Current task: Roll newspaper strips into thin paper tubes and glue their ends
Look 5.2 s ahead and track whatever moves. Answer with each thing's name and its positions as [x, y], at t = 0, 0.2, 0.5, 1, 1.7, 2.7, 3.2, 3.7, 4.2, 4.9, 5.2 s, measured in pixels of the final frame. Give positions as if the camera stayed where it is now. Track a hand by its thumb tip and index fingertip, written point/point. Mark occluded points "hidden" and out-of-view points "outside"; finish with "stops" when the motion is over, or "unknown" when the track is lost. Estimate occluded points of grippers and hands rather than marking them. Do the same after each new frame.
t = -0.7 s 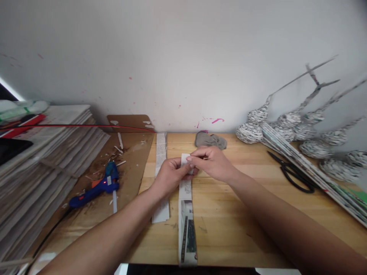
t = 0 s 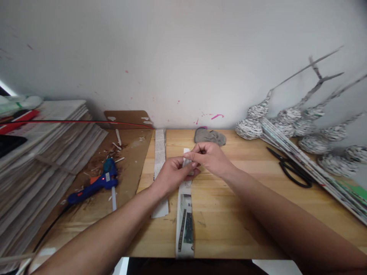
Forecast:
left hand: [199, 164]/[199, 166] [196, 161]/[198, 165] [200, 167]/[198, 167] [197, 162]/[200, 163] [196, 162]/[197, 163] [194, 157]/[197, 161] [194, 159]/[196, 162] [195, 158]/[195, 163] [194, 157]/[194, 161] [195, 158]/[195, 161] [191, 155]/[196, 161]
right hand: [185, 154]/[193, 158] [186, 157]/[189, 158] [188, 156]/[189, 160] [192, 153]/[194, 163] [191, 150]/[193, 160] [189, 150]/[190, 155] [198, 144]/[201, 136] [208, 141]/[212, 138] [198, 146]/[197, 151] [191, 152]/[192, 162] [191, 152]/[193, 160]

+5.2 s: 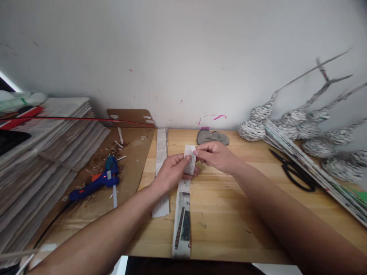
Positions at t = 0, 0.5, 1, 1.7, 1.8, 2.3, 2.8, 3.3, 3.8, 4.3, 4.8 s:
left hand: [193, 156]/[198, 162] [194, 157]/[198, 161] [197, 162]/[199, 162] [194, 156]/[198, 161] [194, 156]/[198, 160] [197, 163]/[199, 162] [200, 167]/[200, 162] [197, 160]/[196, 163] [198, 162]/[198, 165] [200, 164]/[200, 168] [202, 166]/[203, 170]
right hand: [193, 153]/[195, 160] [192, 152]/[191, 156] [191, 152]/[192, 156] [193, 151]/[195, 159] [192, 151]/[193, 157] [191, 150]/[193, 156] [188, 152]/[195, 156] [188, 152]/[194, 154] [189, 155]/[191, 160] stops

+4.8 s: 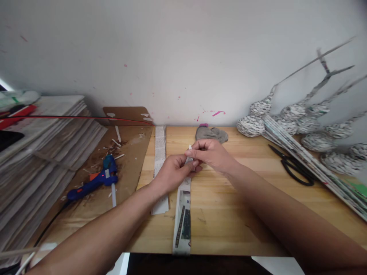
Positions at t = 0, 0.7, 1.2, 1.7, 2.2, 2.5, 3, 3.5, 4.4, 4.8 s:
newspaper strip with a dark picture: [183, 195] [184, 195] [184, 195] [184, 195] [184, 195] [184, 195] [185, 195] [183, 188] stops
left hand: [200, 163]/[201, 167] [202, 164]/[205, 169] [201, 166]/[204, 169] [202, 166]/[204, 172] [202, 167]/[205, 172] [202, 167]/[205, 175] [203, 167]/[206, 173] [184, 144]/[189, 145] stops
right hand: [186, 153]/[193, 155] [187, 149]/[191, 153] [188, 151]/[197, 152] [191, 143]/[193, 150] [192, 142]/[191, 148] [192, 143]/[198, 148] [191, 145]/[187, 149] [188, 148]/[186, 148] [184, 151]/[185, 154] [183, 154]/[187, 160]

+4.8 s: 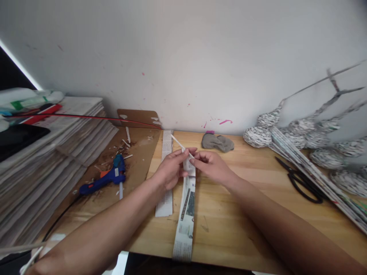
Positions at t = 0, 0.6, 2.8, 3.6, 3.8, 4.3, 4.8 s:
newspaper strip with a dark picture: [189, 192] [183, 195] [213, 200] [212, 203] [211, 201] stops
left hand: [190, 150]/[196, 149] [199, 158]/[200, 165] [220, 142]/[219, 140] [212, 140]/[211, 142] [207, 136]/[208, 138] [205, 136]/[206, 133] [211, 143]/[212, 138]
right hand: [190, 160]/[193, 165] [194, 153]/[189, 153] [217, 167]/[209, 170] [215, 165]/[208, 170] [214, 166]/[208, 169] [215, 165]/[207, 169] [211, 165]/[207, 168]

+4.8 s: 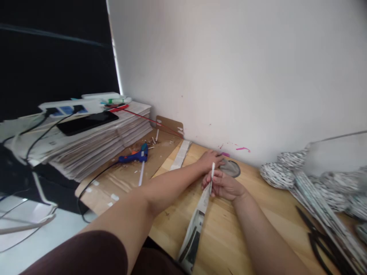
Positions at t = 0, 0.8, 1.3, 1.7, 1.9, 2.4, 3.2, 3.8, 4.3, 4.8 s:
newspaper strip with a dark picture: [200, 212] [198, 214] [196, 204] [190, 203] [189, 203] [189, 203] [188, 204] [185, 201] stops
crumpled grey cloth: [229, 167] [224, 163] [224, 163] [224, 163] [224, 163] [224, 163] [228, 159] [226, 159] stops
left hand: [223, 164]/[225, 160] [188, 137]/[191, 141] [209, 168]/[212, 170] [211, 178]/[210, 179] [212, 182]/[209, 184] [213, 182]/[211, 188] [213, 181]/[210, 183] [212, 177]/[212, 181] [211, 179]/[211, 174] [210, 175]/[207, 176]
right hand: [212, 178]/[208, 181] [209, 174]/[207, 176] [207, 165]/[208, 170] [206, 166]/[206, 170] [208, 164]/[204, 166] [205, 165]/[206, 169] [232, 161]/[235, 159] [207, 164]/[207, 164] [208, 168]/[206, 157] [207, 165]/[205, 168]

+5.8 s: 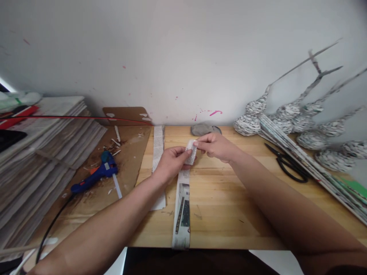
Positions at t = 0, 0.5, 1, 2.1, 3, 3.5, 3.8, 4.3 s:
left hand: [196, 150]/[196, 153] [197, 151]/[195, 156] [198, 155]/[196, 155] [198, 154]/[196, 155] [199, 156]/[199, 156] [201, 156]/[202, 158] [201, 158]/[202, 159] [203, 160]/[205, 160]

